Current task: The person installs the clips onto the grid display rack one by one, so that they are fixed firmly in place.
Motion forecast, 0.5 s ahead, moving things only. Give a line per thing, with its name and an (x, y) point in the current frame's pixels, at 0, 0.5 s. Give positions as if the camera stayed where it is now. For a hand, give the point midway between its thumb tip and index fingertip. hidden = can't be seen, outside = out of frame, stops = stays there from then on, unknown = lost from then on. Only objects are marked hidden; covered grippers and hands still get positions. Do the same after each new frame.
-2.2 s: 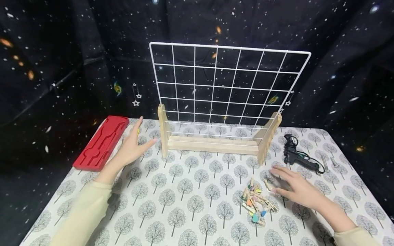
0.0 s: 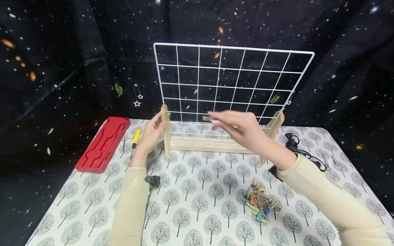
white heart clothespin: (207, 118) (169, 57)
right hand: (210, 119) (168, 56)

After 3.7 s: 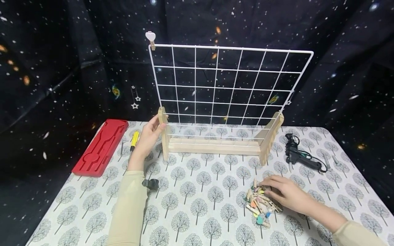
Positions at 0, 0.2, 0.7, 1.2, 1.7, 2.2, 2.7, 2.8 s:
purple heart clothespin: hidden hidden (255, 187) (254, 187) (245, 173) (203, 134) (170, 72) (166, 60)
right hand: (258, 186) (253, 187) (251, 188) (253, 186) (239, 173) (198, 136) (167, 71) (164, 59)

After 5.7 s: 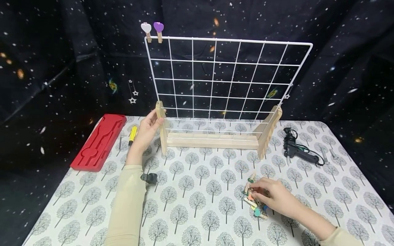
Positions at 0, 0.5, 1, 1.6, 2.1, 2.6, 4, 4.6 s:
pink heart clothespin: hidden hidden (256, 198) (252, 183) (219, 125) (184, 57) (169, 31) (169, 31)
right hand: (247, 189) (250, 193) (252, 195) (248, 181) (213, 124) (179, 52) (165, 27) (165, 29)

